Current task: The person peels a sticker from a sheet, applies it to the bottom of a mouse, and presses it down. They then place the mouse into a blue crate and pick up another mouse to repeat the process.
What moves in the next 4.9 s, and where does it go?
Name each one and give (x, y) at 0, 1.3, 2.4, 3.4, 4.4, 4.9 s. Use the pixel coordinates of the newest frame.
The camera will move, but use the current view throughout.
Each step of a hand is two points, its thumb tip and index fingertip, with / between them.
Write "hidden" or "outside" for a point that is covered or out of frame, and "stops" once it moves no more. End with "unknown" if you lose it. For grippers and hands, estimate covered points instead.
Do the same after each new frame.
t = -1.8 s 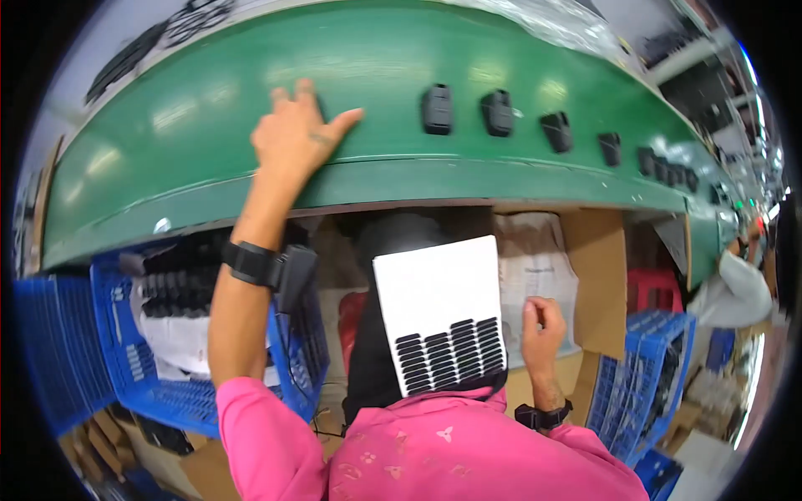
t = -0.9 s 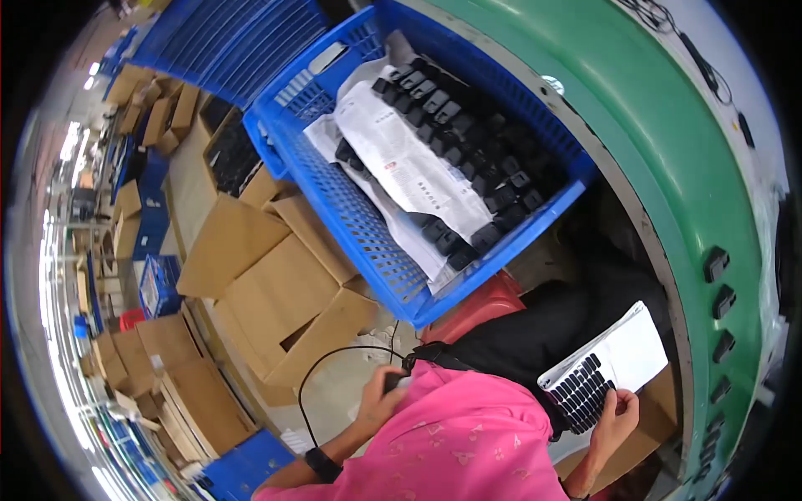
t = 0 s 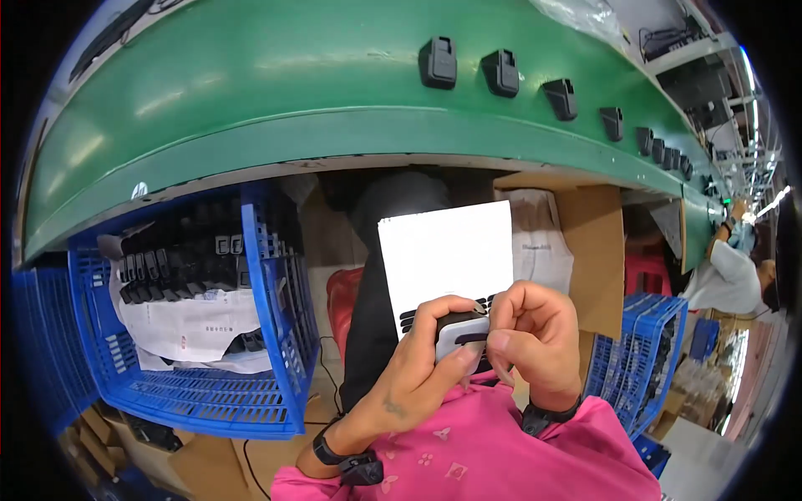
black mouse with grey base: (461, 338) (474, 323) (476, 351) (383, 319) (451, 327) (451, 324)
black strip sticker: (471, 338) (480, 316) hidden (394, 347) hidden hidden
left hand: (470, 348)/(465, 304) (486, 335)/(475, 297) (469, 372)/(452, 309) (327, 317)/(384, 298) (466, 339)/(449, 292) (467, 333)/(448, 289)
right hand: (493, 333)/(505, 331) (500, 312)/(508, 310) (487, 361)/(494, 339) (433, 334)/(438, 322) (490, 315)/(491, 307) (484, 314)/(485, 306)

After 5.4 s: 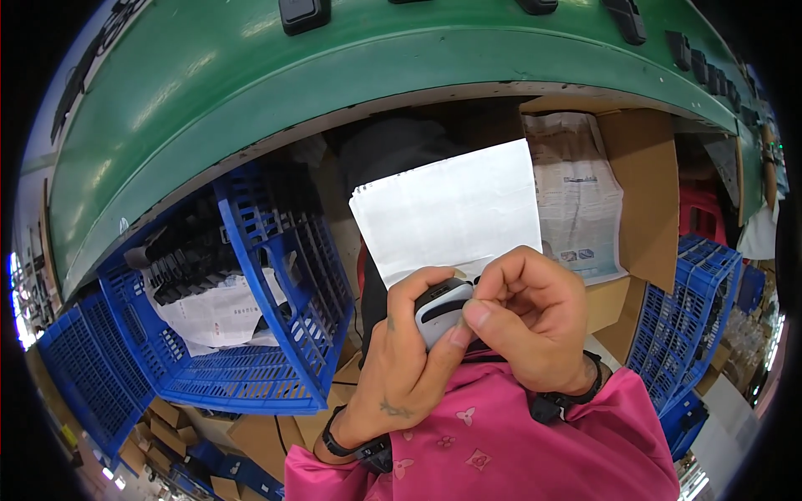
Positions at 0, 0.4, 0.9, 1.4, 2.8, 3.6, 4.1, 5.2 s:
black mouse with grey base: (444, 314) (446, 311) (365, 312) (267, 290) hidden hidden hidden hidden
black mouse with grey base: (305, 13) (305, 13) (305, 13) (305, 13) (374, 165) (462, 198) (504, 221) (512, 224)
black strip sticker: (444, 309) (445, 309) (370, 300) hidden hidden hidden hidden hidden
black strip sticker: hidden hidden hidden hidden hidden (542, 231) (524, 190) (521, 193)
left hand: (466, 325)/(441, 268) (468, 325)/(442, 270) (384, 312)/(366, 281) (277, 287)/(262, 287) (373, 176)/(362, 106) (491, 196)/(463, 150) (516, 227)/(512, 171) (529, 221)/(523, 180)
right hand: (475, 308)/(479, 296) (477, 304)/(483, 296) (581, 210)/(586, 222) (576, 186)/(578, 193) (516, 282)/(527, 268) (562, 250)/(566, 246) (556, 193)/(557, 200) (549, 197)/(555, 196)

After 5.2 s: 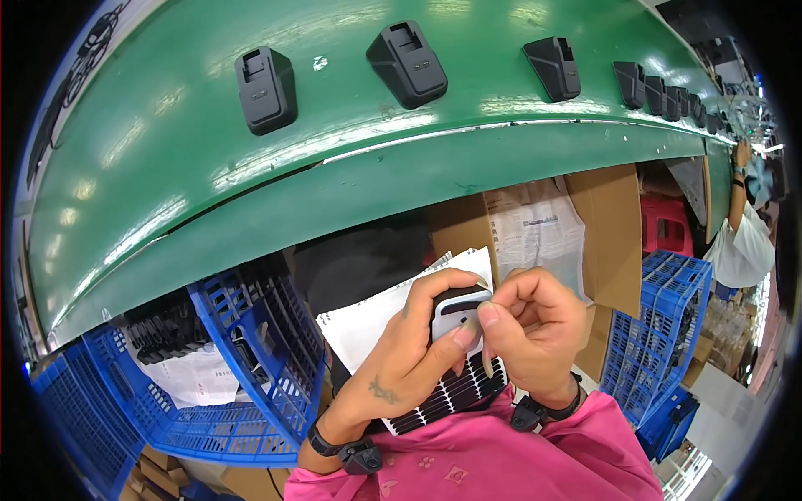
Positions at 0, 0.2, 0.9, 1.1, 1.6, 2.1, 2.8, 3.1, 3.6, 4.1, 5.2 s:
black mouse with grey base: (459, 318) (452, 311) (436, 325) (425, 293) (415, 272) (399, 270) (384, 276) (385, 279) (392, 283) (414, 295) (450, 315)
black strip sticker: (461, 307) (454, 295) (426, 359) (416, 380) (407, 353) (407, 356) (409, 358) (412, 360) (416, 363) (429, 369) hidden
black strip sticker: hidden hidden hidden hidden hidden hidden (466, 324) (461, 319) (464, 318) (469, 337) (427, 337)
left hand: (470, 328)/(468, 282) (466, 321)/(459, 275) (472, 378)/(467, 304) (420, 358)/(443, 276) (310, 319)/(416, 266) (378, 324)/(405, 272) (390, 337)/(391, 255) (395, 337)/(397, 262) (399, 342)/(403, 267) (420, 348)/(415, 274) (450, 355)/(428, 292)
right hand: (488, 310)/(494, 305) (484, 295)/(501, 302) (490, 364)/(490, 337) (464, 378)/(467, 361) (437, 384)/(439, 376) (441, 379)/(448, 372) (475, 341)/(482, 329) (476, 321)/(491, 307) (476, 326)/(496, 308) (488, 342)/(497, 336) (462, 338)/(467, 328)

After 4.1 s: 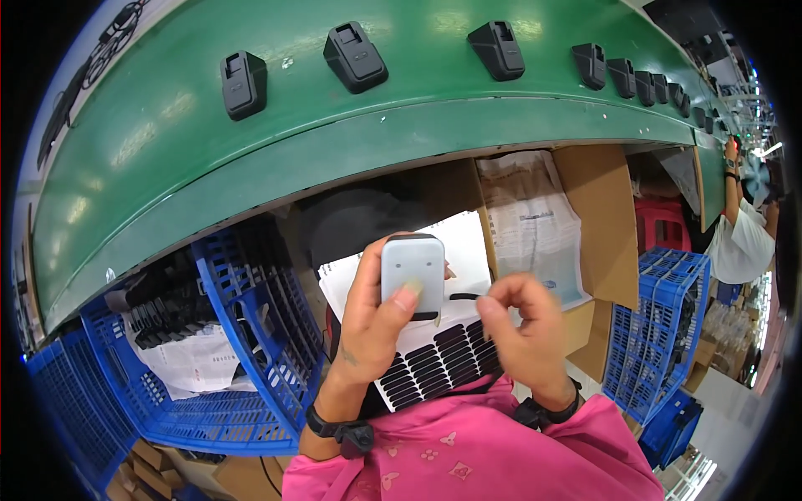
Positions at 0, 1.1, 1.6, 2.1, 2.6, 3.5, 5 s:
black mouse with grey base: (412, 276) (429, 285) (427, 286) (397, 298) (197, 365) (210, 342) hidden
white sheet of black stickers: (415, 311) (415, 311) (415, 311) (415, 311) (415, 311) (437, 290) (405, 210)
black strip sticker: (465, 297) (422, 275) (419, 274) (394, 280) hidden hidden hidden
left hand: (415, 285)/(411, 229) (445, 303)/(423, 243) (445, 300)/(423, 244) (419, 314)/(406, 260) (211, 356)/(204, 354) (222, 326)/(205, 328) (320, 332)/(311, 316)
right hand: (483, 301)/(493, 295) (455, 272)/(460, 264) (445, 266)/(456, 261) (476, 247)/(499, 263) (545, 226)/(552, 243) (480, 283)/(490, 261) (439, 217)/(451, 208)

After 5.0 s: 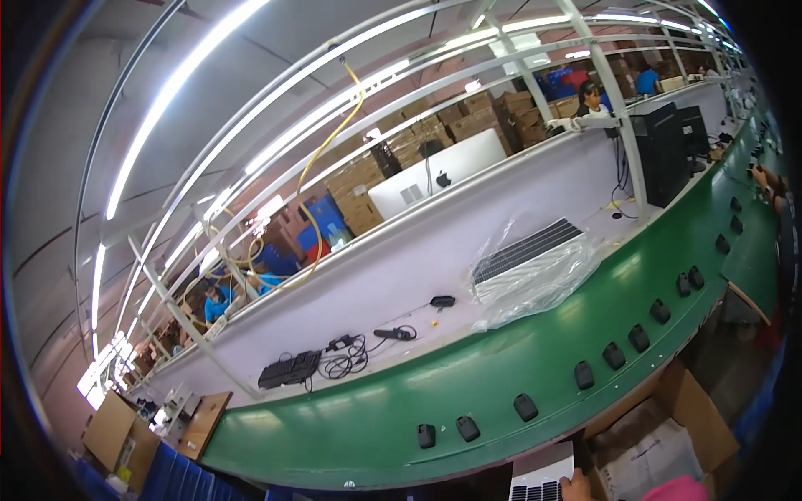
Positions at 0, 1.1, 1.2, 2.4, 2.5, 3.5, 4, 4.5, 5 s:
black mouse with grey base: (426, 436) (426, 436) (426, 436) outside outside outside outside outside outside
white sheet of black stickers: (541, 480) (545, 487) (541, 486) outside outside (517, 495) outside stops
right hand: (565, 479)/(575, 472) (568, 479)/(577, 471) (565, 478)/(573, 474) (547, 499)/(547, 496) (550, 500)/(549, 496) outside/(549, 493) outside outside outside

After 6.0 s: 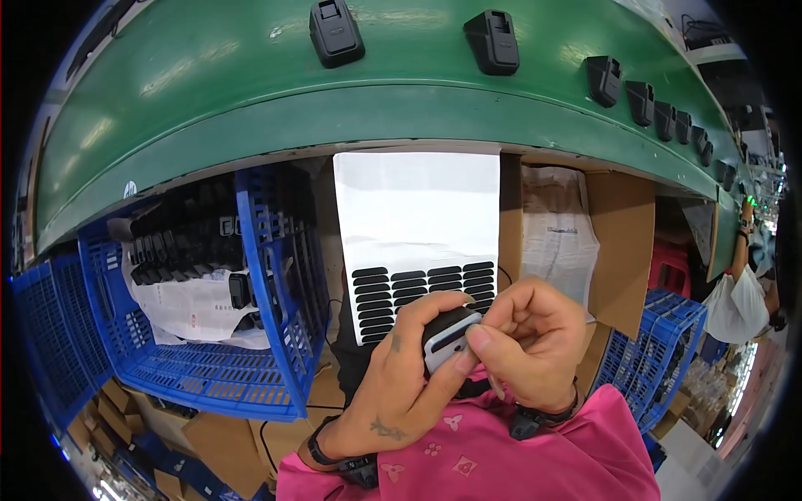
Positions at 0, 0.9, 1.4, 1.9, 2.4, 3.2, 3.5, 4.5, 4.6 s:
black mouse with grey base: (451, 339) (322, 316) (324, 308) (318, 339) (386, 349) (382, 326) (425, 337) (446, 336) (443, 337)
black strip sticker: (450, 339) (327, 349) (329, 339) hidden hidden hidden hidden hidden hidden
black strip sticker: hidden hidden hidden hidden (419, 305) (477, 258) (453, 326) (448, 334) (444, 334)
left hand: (469, 352)/(451, 293) (322, 306)/(337, 276) (316, 294)/(340, 272) (334, 342)/(334, 289) (405, 366)/(409, 303) (413, 336)/(390, 283) (440, 343)/(420, 284) (464, 346)/(444, 296) (462, 349)/(442, 297)
right hand: (480, 327)/(492, 320) (410, 304)/(409, 271) (386, 290)/(391, 279) (422, 302)/(428, 295) (443, 305)/(447, 301) (499, 268)/(500, 271) (487, 330)/(494, 327) (482, 333)/(487, 331) (479, 334)/(484, 332)

